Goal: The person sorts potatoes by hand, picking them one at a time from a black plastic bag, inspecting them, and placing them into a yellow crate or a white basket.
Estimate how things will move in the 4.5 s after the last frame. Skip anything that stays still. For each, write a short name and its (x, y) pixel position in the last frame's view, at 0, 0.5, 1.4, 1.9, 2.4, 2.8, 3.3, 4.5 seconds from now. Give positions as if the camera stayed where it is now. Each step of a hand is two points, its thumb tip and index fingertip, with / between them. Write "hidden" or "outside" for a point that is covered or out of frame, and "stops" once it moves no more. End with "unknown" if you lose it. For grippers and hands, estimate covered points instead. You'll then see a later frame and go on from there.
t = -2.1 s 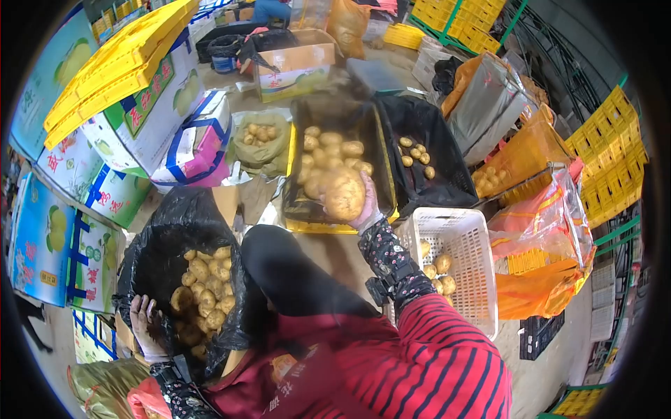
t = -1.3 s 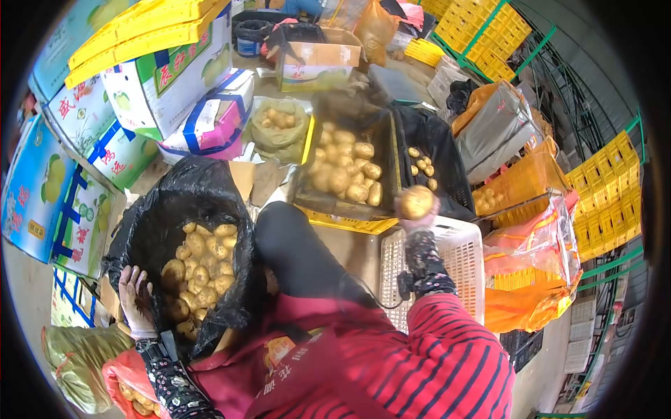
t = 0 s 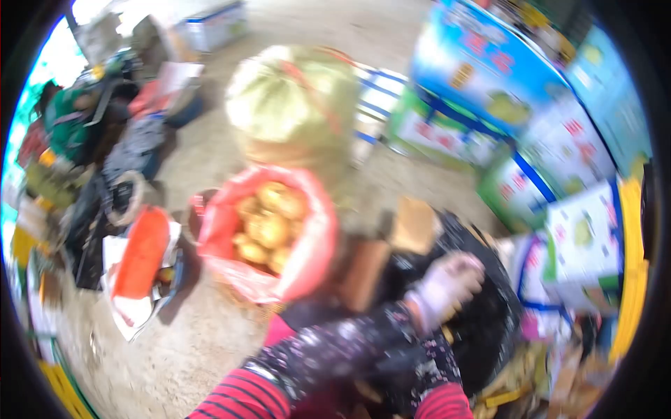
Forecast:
left hand: (478, 272)/(480, 266) (478, 269)/(480, 267) (461, 369)/(489, 340) (470, 368)/(482, 333) (461, 343)/(472, 331) (458, 343)/(472, 330) (458, 348)/(471, 339) (475, 342)/(484, 325)
right hand: (393, 278)/(399, 269) (410, 269)/(411, 262) (493, 371)/(491, 341) (468, 362)/(485, 337) (470, 365)/(486, 339) (478, 364)/(490, 337) (483, 368)/(491, 338) (486, 374)/(505, 341)

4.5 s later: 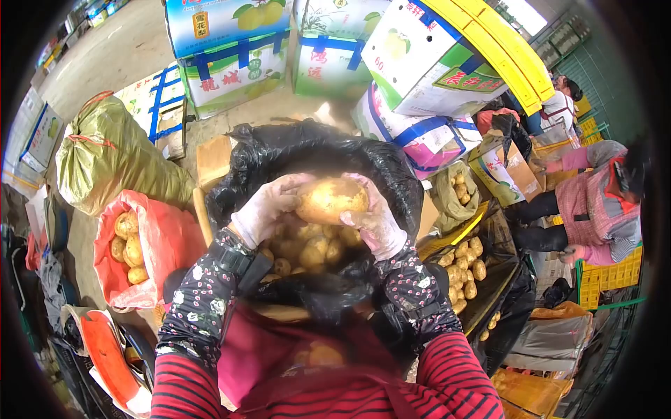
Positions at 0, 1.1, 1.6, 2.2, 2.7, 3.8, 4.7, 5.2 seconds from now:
left hand: (304, 199)/(312, 179) (314, 221)/(311, 169) (311, 226)/(307, 172) (309, 225)/(323, 174) (307, 229)/(322, 175) (298, 192)/(300, 168) (296, 192)/(306, 176) (292, 190)/(306, 165)
right hand: (343, 217)/(345, 176) (339, 209)/(339, 173) (338, 209)/(341, 175) (348, 203)/(343, 181) (341, 199)/(328, 180) (339, 206)/(337, 173) (346, 198)/(335, 171) (345, 204)/(330, 167)

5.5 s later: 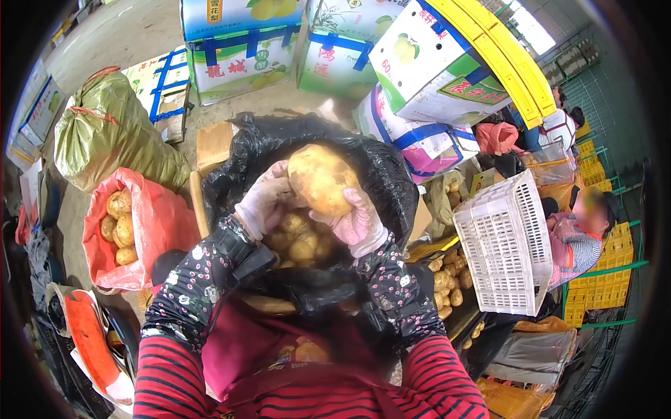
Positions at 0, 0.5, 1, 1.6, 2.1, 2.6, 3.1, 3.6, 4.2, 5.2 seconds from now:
large oblong potato: (324, 180) (322, 183) (326, 181) (314, 184) (328, 198) (330, 200) (331, 200) (326, 200) stops
left hand: (296, 178)/(305, 162) (301, 184)/(309, 161) (303, 182)/(312, 160) (289, 178)/(316, 166) (307, 214)/(321, 175) (311, 210)/(320, 173) (311, 211)/(325, 184) (312, 224)/(325, 194) (307, 198)/(314, 196) (303, 189)/(310, 188)
right hand: (348, 189)/(329, 166) (341, 187)/(327, 173) (348, 184)/(333, 172) (313, 210)/(326, 165) (330, 188)/(337, 170) (323, 196)/(340, 168) (325, 197)/(343, 164) (311, 212)/(335, 164) (325, 210)/(334, 164) (317, 222)/(333, 165)

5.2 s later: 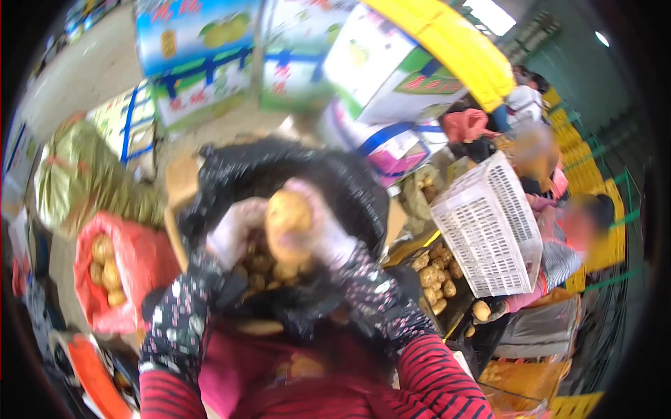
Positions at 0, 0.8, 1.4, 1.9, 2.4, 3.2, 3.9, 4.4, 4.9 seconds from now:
large oblong potato: (289, 224) (272, 206) (282, 204) (279, 207) (380, 191) hidden hidden hidden hidden
left hand: (267, 212)/(275, 210) (254, 200)/(274, 196) (275, 211)/(275, 185) (279, 213)/(281, 187) (253, 194)/(264, 178) (240, 195)/(255, 186) (199, 162)/(219, 147) (191, 155)/(212, 144) (269, 214)/(271, 191)
right hand: (282, 243)/(292, 184) (299, 209)/(305, 179) (285, 229)/(304, 181) (293, 211)/(298, 186) (405, 192)/(366, 183) (470, 361)/(471, 361) (287, 235)/(281, 211) (269, 249)/(264, 228) (277, 232)/(286, 184)

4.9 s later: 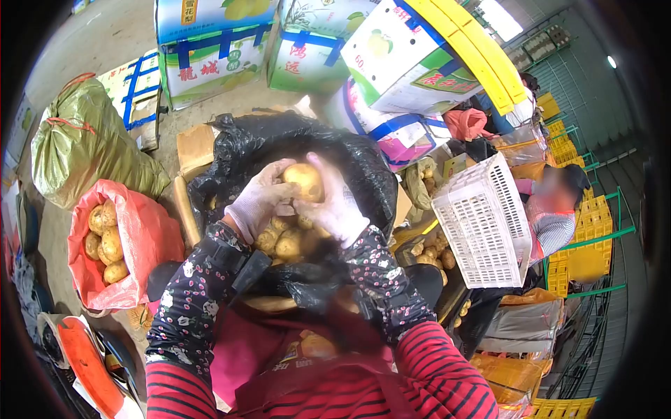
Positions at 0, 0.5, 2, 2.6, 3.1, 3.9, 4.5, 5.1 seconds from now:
small oval potato: (303, 183) (289, 188) (304, 194) (304, 180) (306, 186) (301, 189) (298, 190) (304, 190)
left hand: (299, 186)/(297, 165) (290, 195)/(289, 166) (291, 193)/(305, 181) (288, 195)/(301, 160) (286, 187)/(298, 168) (286, 181)/(296, 168) (283, 186)/(291, 167) (289, 186)/(296, 168)
right hand: (301, 205)/(314, 158) (304, 197)/(305, 166) (295, 205)/(304, 165) (297, 206)/(319, 160) (297, 210)/(317, 164) (321, 180)/(317, 174) (315, 189)/(318, 173) (320, 191)/(318, 177)

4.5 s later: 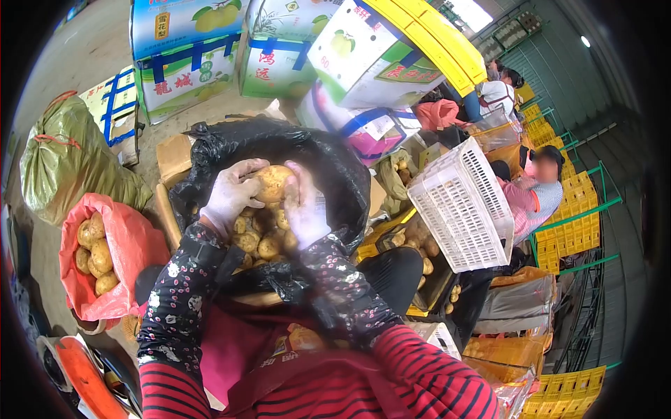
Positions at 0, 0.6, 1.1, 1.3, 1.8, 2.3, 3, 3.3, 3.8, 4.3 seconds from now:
small oval potato: (273, 183) (278, 183) (427, 199) (444, 241) hidden hidden hidden hidden hidden hidden
left hand: (258, 181)/(265, 164) (264, 180)/(269, 163) (256, 173)/(249, 171) (249, 171)/(237, 174) (236, 150)/(236, 143) (223, 137)/(232, 131) (269, 188)/(265, 152) (252, 179)/(258, 155) (260, 166)/(266, 150) (254, 163)/(278, 159)
right hand: (289, 181)/(290, 167) (293, 183)/(291, 170) (442, 193)/(431, 188) (442, 235)/(449, 233) (321, 181)/(315, 171) (259, 253)/(261, 247) (297, 152)/(274, 166) (288, 157)/(267, 171) (268, 191)/(288, 136) (284, 164)/(287, 143)

